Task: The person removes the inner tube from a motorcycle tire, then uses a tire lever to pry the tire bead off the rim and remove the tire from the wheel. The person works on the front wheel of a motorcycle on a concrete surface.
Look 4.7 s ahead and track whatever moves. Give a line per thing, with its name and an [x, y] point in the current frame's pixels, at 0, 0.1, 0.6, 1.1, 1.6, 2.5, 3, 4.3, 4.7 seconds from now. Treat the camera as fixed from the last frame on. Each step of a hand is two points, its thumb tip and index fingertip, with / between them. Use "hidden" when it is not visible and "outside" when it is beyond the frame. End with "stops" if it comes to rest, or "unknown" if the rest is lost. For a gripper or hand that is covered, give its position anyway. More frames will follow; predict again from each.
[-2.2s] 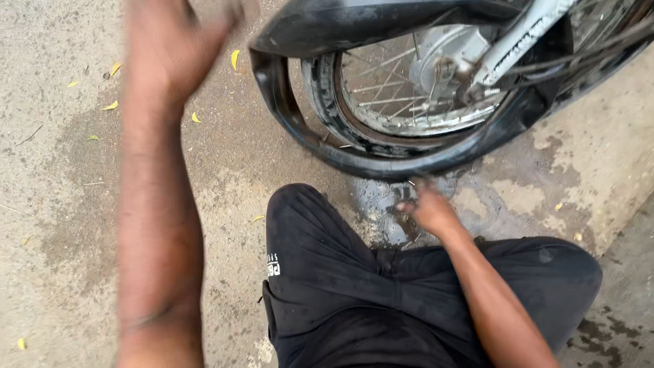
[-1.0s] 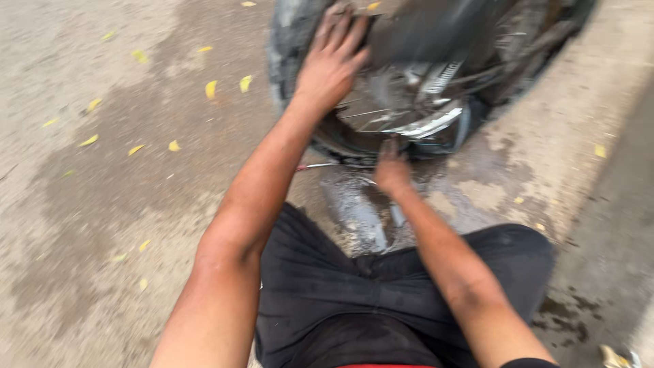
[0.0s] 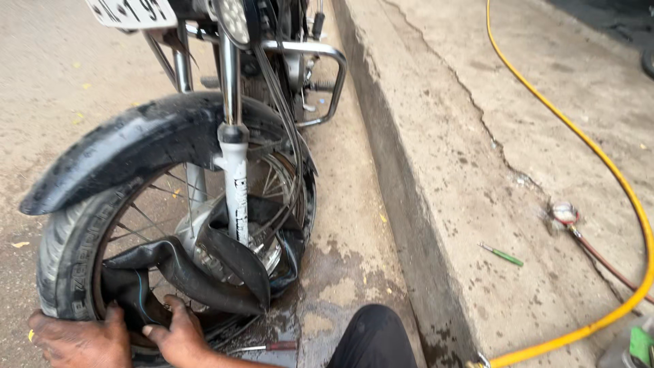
black rubber inner tube: [209, 281] [212, 280] [245, 286] [226, 311] [225, 315] [219, 281] [214, 291] [229, 300] [229, 300]
spoked motorcycle wheel with black tire: [184, 235] [185, 234] [184, 269] [185, 269] [175, 263] [179, 260] [177, 260] [200, 254] [196, 251]
left hand: [120, 310]/[36, 325] [121, 313]/[43, 322] [132, 331]/[41, 341] [95, 336]/[7, 340] [95, 335]/[2, 340] [109, 344]/[15, 340] outside/[9, 340] [153, 334]/outside [138, 324]/outside
right hand: [136, 326]/[168, 285] [141, 319]/[178, 280] [154, 355]/[147, 352] outside/[153, 350] outside [118, 312]/[105, 340] [119, 340]/[118, 327] [193, 360]/[191, 351] [171, 354]/[159, 332]

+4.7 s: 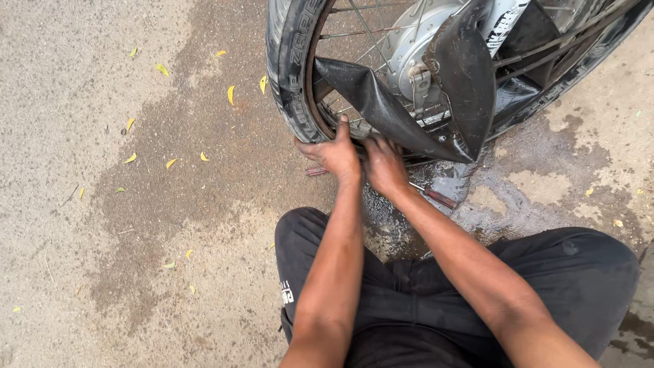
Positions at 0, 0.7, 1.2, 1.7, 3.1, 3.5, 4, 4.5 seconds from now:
black rubber inner tube: [429, 128] [429, 128] [420, 135] [412, 141] [396, 144] [395, 152] [397, 159] [403, 155]
spoked motorcycle wheel with black tire: [429, 56] [421, 72] [412, 68] [408, 65] [373, 81] [372, 82] [369, 82] [369, 95]
left hand: [343, 112]/[287, 136] [323, 114]/[288, 121] [323, 131]/[281, 118] [317, 135]/[279, 122] [307, 144]/[267, 130] [307, 145]/[270, 129] [311, 145]/[278, 130] [314, 149]/[271, 130]
right hand: [360, 151]/[356, 127] [339, 148]/[332, 131] [324, 124]/[331, 90] [320, 129]/[329, 109] [319, 138]/[316, 146] [335, 125]/[331, 128] [334, 134]/[329, 141] [332, 126]/[327, 137]

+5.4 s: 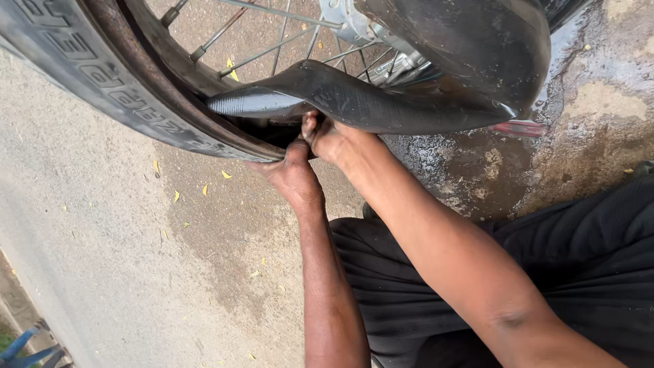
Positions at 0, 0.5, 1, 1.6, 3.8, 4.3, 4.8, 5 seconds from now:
black rubber inner tube: [429, 107] [430, 103] [438, 102] [445, 81] [373, 6] [378, 61] outside [135, 231]
spoked motorcycle wheel with black tire: [327, 36] [329, 24] [341, 24] outside hidden outside outside outside
left hand: [300, 144]/[251, 131] [306, 140]/[249, 133] [303, 142]/[265, 122] [305, 123]/[277, 105] unknown
right hand: [320, 88]/[313, 99] [324, 88]/[321, 98] [327, 89]/[331, 102] [340, 72]/[335, 87] [399, 149]/[415, 130] [567, 99]/[568, 68] [466, 76]/[444, 31] [461, 83]/[464, 36]

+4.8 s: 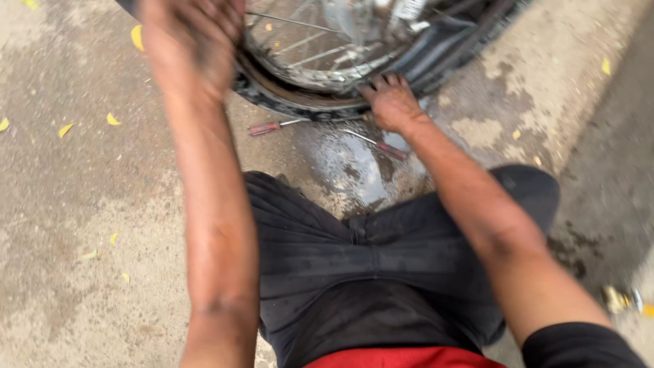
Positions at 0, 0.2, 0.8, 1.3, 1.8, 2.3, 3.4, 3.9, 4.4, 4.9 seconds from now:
black rubber inner tube: [439, 46] [193, 24] outside outside outside outside [403, 17] outside [408, 5] outside
spoked motorcycle wheel with black tire: [368, 36] [369, 31] outside outside outside outside outside outside outside outside
left hand: outside [236, 73]/[247, 62] [257, 66]/[235, 72] outside [357, 7]/outside outside [329, 116]/[332, 87] [346, 130]/[336, 104] [308, 94]/[304, 84] [306, 96]/[301, 94]
right hand: [368, 119]/[363, 87] [362, 126]/[369, 100] [355, 105]/[360, 82] [254, 88]/[272, 63] [434, 9]/[429, 6] [399, 54]/[408, 41] [366, 81]/[372, 70] [351, 116]/[363, 88] [330, 104]/[334, 81] [311, 111]/[307, 107]

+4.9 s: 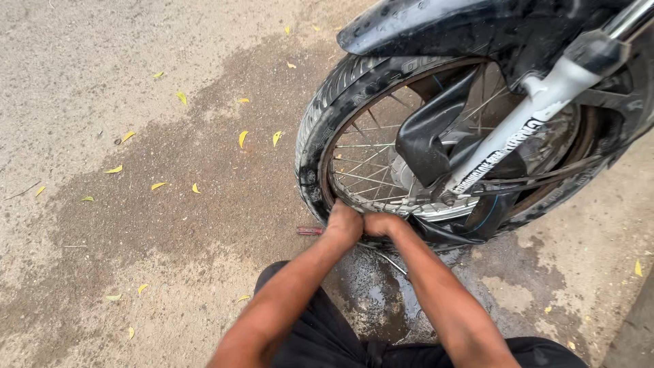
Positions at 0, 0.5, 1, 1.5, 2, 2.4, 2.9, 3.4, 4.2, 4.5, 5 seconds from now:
black rubber inner tube: [445, 169] [440, 155] [440, 155] [471, 156] [466, 231] [446, 230] [440, 227] [447, 231] [434, 230] [437, 227] [440, 228]
spoked motorcycle wheel with black tire: [434, 153] [435, 154] [437, 150] [433, 147] [431, 149] [433, 158] [436, 159] [438, 172] [430, 176] [429, 170] [422, 174]
left hand: [356, 221]/[351, 217] [312, 177]/[306, 161] [337, 111]/[303, 99] [459, 186]/[446, 125] [501, 170]/[478, 137] [384, 257]/[391, 239] [392, 252]/[394, 230] [397, 271]/[397, 254] [351, 235]/[346, 223] [346, 241]/[346, 222] [337, 234]/[335, 229]
right hand: [356, 233]/[353, 228] [351, 241]/[359, 217] [322, 201]/[334, 186] [475, 213]/[491, 214] [484, 220]/[480, 235] [401, 240]/[405, 230] [409, 251]/[420, 226] [398, 247]/[399, 239] [359, 240]/[364, 236] [356, 238]/[358, 222] [343, 233]/[337, 221]

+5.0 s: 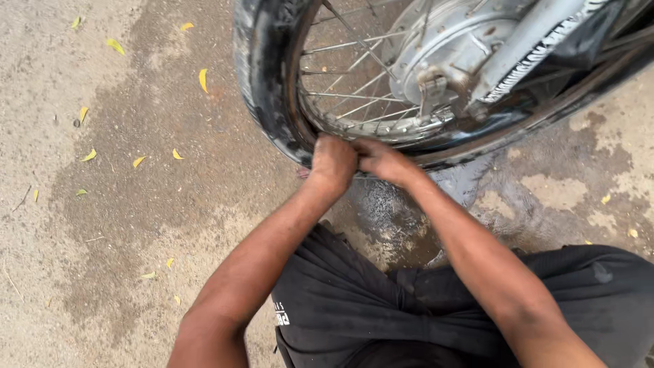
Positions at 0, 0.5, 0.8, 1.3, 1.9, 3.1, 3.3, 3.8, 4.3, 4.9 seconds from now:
black rubber inner tube: [465, 131] [532, 96] [532, 96] [532, 96] [440, 151] [449, 124] [463, 120] [468, 119] [495, 101] [512, 104]
spoked motorcycle wheel with black tire: [434, 61] [437, 61] [450, 41] [452, 27] [439, 32] [450, 32] [449, 35] [441, 45] [438, 39] [452, 31]
left hand: [344, 161]/[341, 156] [311, 175]/[266, 140] [297, 129]/[304, 120] outside [390, 161]/[395, 133] [407, 193]/[399, 156] [386, 175]/[388, 163] [350, 153]/[346, 145] [314, 172]/[305, 139] [296, 126]/[291, 109]
right hand: [349, 162]/[339, 149] [427, 181]/[431, 144] [418, 171]/[428, 141] [300, 152]/[328, 136] [457, 138]/[465, 140] [405, 143]/[414, 113] [403, 144]/[408, 141] [379, 170]/[385, 147] [329, 157]/[325, 143] [402, 175]/[412, 147]

